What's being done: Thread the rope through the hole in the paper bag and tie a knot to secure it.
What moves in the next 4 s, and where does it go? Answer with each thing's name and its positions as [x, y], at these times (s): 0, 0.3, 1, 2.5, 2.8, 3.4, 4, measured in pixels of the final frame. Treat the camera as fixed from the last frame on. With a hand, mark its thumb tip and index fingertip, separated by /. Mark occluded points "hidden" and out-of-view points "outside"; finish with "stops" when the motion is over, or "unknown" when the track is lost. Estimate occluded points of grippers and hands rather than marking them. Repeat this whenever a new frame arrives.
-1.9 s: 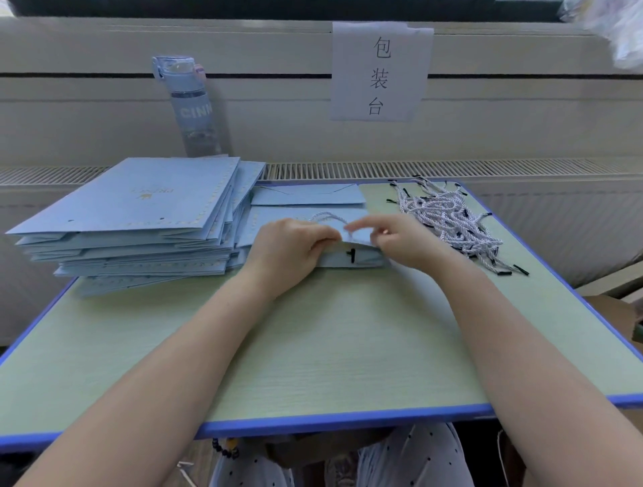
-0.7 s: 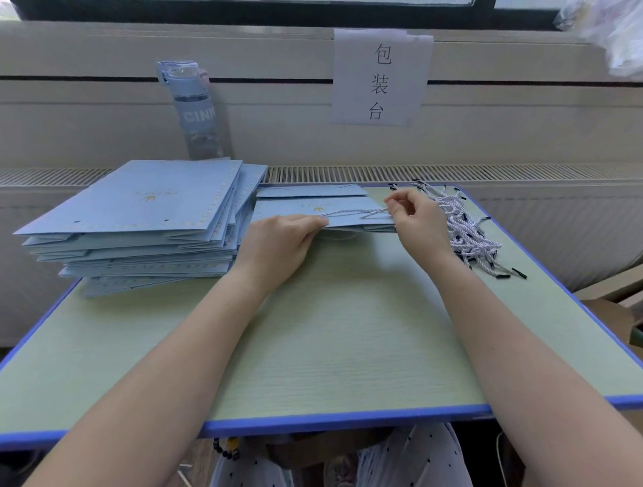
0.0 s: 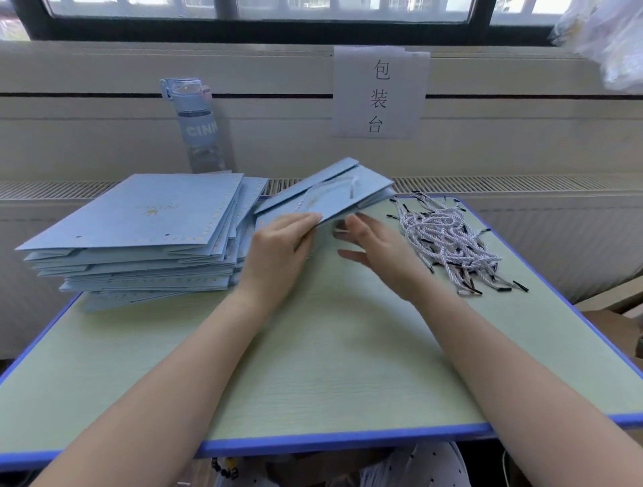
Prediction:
light blue paper bag: [327, 193] [353, 190] [328, 216] [326, 233] [327, 231] [343, 282] [343, 282]
light blue paper bag: [148, 210] [148, 210] [148, 210] [157, 219] [185, 220] [270, 221] [352, 206]
light blue paper bag: hidden hidden hidden hidden hidden [178, 237] [204, 225]
white braided rope handle: [335, 183] [358, 179] [318, 265] hidden hidden hidden hidden
left hand: [307, 230]/[315, 215] [335, 251]/[352, 232] [299, 224]/[314, 214] [221, 232]/[204, 224] [261, 247]/[239, 219] [347, 243]/[331, 224] [300, 232]/[307, 223]
right hand: [345, 215]/[332, 218] [362, 224]/[348, 229] [359, 248]/[342, 216] [324, 272]/[317, 249] [326, 270]/[318, 248] [346, 233]/[332, 214] [426, 194]/[411, 194]

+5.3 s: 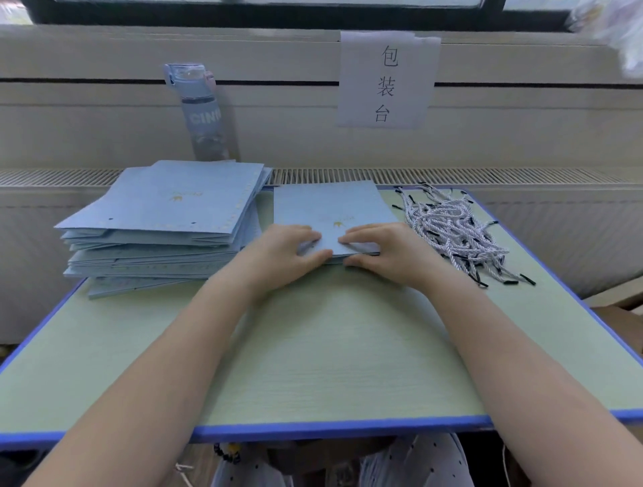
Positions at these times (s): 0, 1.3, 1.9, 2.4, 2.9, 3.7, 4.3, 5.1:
light blue paper bag: [332, 215] [343, 213] [342, 213] [344, 214] [344, 213] [344, 215] [351, 200] [354, 204]
white braided rope handle: hidden [350, 228] [386, 225] [389, 223] [390, 222] [399, 222] [373, 200] [374, 203]
left hand: [329, 249]/[320, 236] [349, 275]/[330, 253] [338, 273]/[324, 254] [342, 263]/[333, 242] [341, 263]/[331, 262] [323, 246]/[310, 265] [319, 221]/[327, 230] [323, 230]/[329, 195]
right hand: [343, 260]/[337, 240] [350, 247]/[342, 220] [348, 244]/[345, 245] [351, 242]/[342, 243] [354, 245]/[342, 251] [344, 234]/[334, 245] [340, 226]/[341, 237] [346, 236]/[336, 241]

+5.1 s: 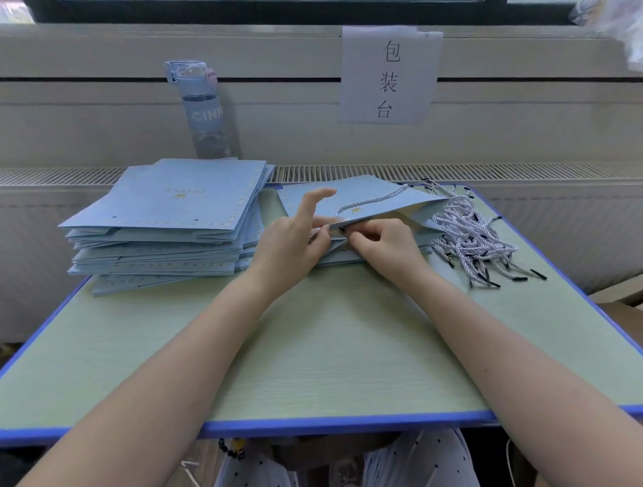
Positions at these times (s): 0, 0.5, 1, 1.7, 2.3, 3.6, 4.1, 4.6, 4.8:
light blue paper bag: [357, 200] [357, 200] [348, 198] [350, 214] [362, 202] [360, 218] [364, 215] [354, 212] [354, 212]
white braided rope handle: [377, 199] [378, 200] [363, 202] [368, 248] [384, 202] [428, 196] [389, 198] [352, 240] [328, 207]
left hand: [326, 226]/[332, 192] [328, 226]/[331, 199] [317, 220]/[322, 206] [328, 245]/[332, 234] [312, 216]/[314, 212] [349, 265]/[341, 248] [335, 242]/[341, 225] [335, 223]/[339, 224] [305, 197]/[309, 199]
right hand: [349, 232]/[339, 238] [345, 230]/[340, 235] [393, 180]/[382, 200] [378, 240]/[374, 245] [425, 188]/[417, 183] [504, 157]/[512, 141] [428, 184]/[428, 151] [351, 240]/[336, 230] [368, 229]/[356, 221]

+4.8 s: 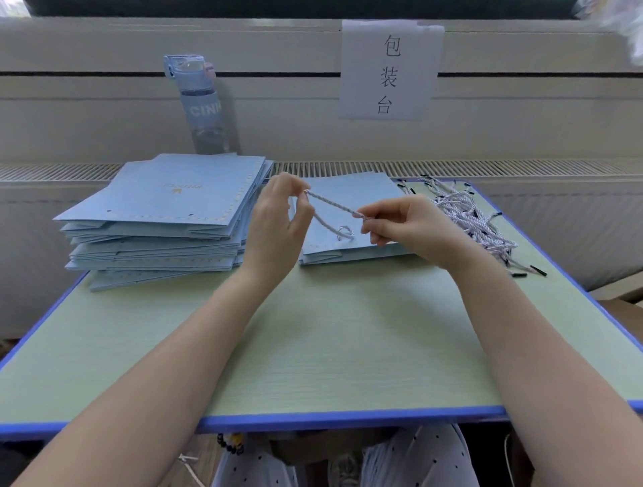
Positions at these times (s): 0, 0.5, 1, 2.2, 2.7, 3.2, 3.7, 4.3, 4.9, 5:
light blue paper bag: [350, 211] [350, 211] [350, 211] [336, 215] [335, 216] [333, 210] [328, 207] [323, 199] [329, 197] [330, 198]
white braided rope handle: [327, 202] [336, 191] [353, 213] [323, 218] [324, 219] [306, 216] [295, 215] [288, 208] [354, 226] [353, 224]
left hand: [303, 192]/[307, 194] [293, 186]/[295, 189] [353, 251]/[354, 233] [348, 258]/[351, 252] [348, 253]/[350, 248] [343, 232]/[341, 235] [338, 226]/[333, 228] [344, 234]/[340, 232] [334, 219]/[327, 205] [329, 223]/[325, 211]
right hand: [366, 224]/[355, 217] [409, 188]/[393, 179] [417, 207]/[390, 201] [372, 241]/[367, 234] [373, 243]/[369, 244] [367, 225]/[370, 244] [363, 229]/[360, 237] [351, 219]/[347, 227] [361, 214]/[349, 203] [359, 218]/[350, 204]

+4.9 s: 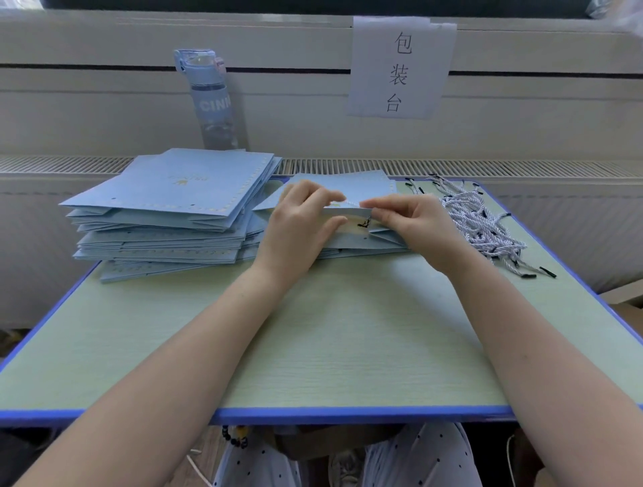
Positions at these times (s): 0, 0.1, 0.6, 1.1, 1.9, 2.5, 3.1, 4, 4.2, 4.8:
light blue paper bag: [344, 193] [344, 194] [344, 202] [352, 200] [368, 172] [350, 152] [349, 199] [358, 206] [360, 206] [357, 201]
white braided rope handle: [364, 223] [362, 222] [367, 200] [386, 208] [373, 159] [361, 196] hidden hidden hidden [338, 265]
white braided rope handle: hidden hidden hidden hidden hidden hidden hidden [442, 195] [428, 190] [387, 222]
left hand: [343, 215]/[336, 202] [338, 220]/[335, 208] [352, 230]/[344, 222] [339, 222]/[345, 217] [367, 239]/[372, 216] [340, 189]/[309, 141] [345, 243]/[334, 219] [336, 238]/[333, 221] [340, 242]/[336, 228] [344, 252]/[337, 247]
right hand: [371, 212]/[359, 200] [369, 215]/[361, 201] [399, 197]/[389, 187] [426, 207]/[414, 197] [383, 195]/[377, 213] [399, 184]/[389, 164] [357, 245]/[354, 232] [457, 196]/[450, 195] [410, 192]/[402, 191] [363, 226]/[349, 216]

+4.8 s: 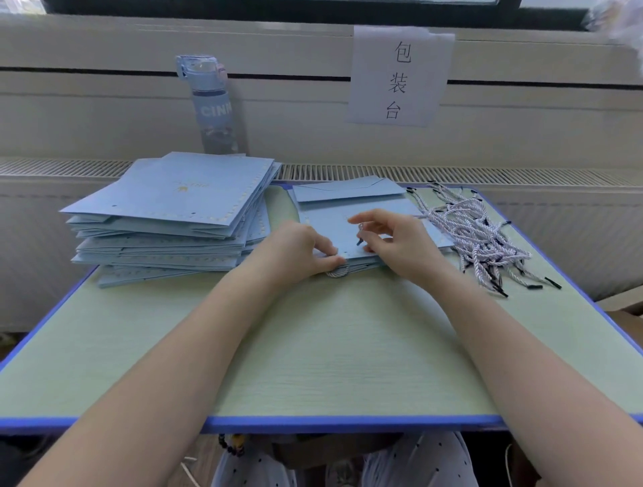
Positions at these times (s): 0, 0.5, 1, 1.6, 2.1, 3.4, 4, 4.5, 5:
white braided rope handle: [387, 229] [386, 228] [384, 231] [406, 225] [407, 225] [393, 199] [387, 212] [370, 227] [381, 215]
left hand: [343, 258]/[336, 253] [344, 258]/[335, 251] [345, 257]/[337, 251] [339, 250]/[336, 252] [326, 240]/[333, 244] [328, 220]/[334, 217] [333, 243]/[340, 239] [322, 231]/[331, 226] [323, 223]/[332, 220]
right hand: [362, 232]/[348, 222] [356, 246]/[341, 234] [349, 239]/[342, 238] [352, 238]/[341, 224] [355, 233]/[335, 221] [357, 234]/[357, 242] [369, 239]/[335, 228] [379, 219]/[382, 225] [399, 197]/[399, 202]

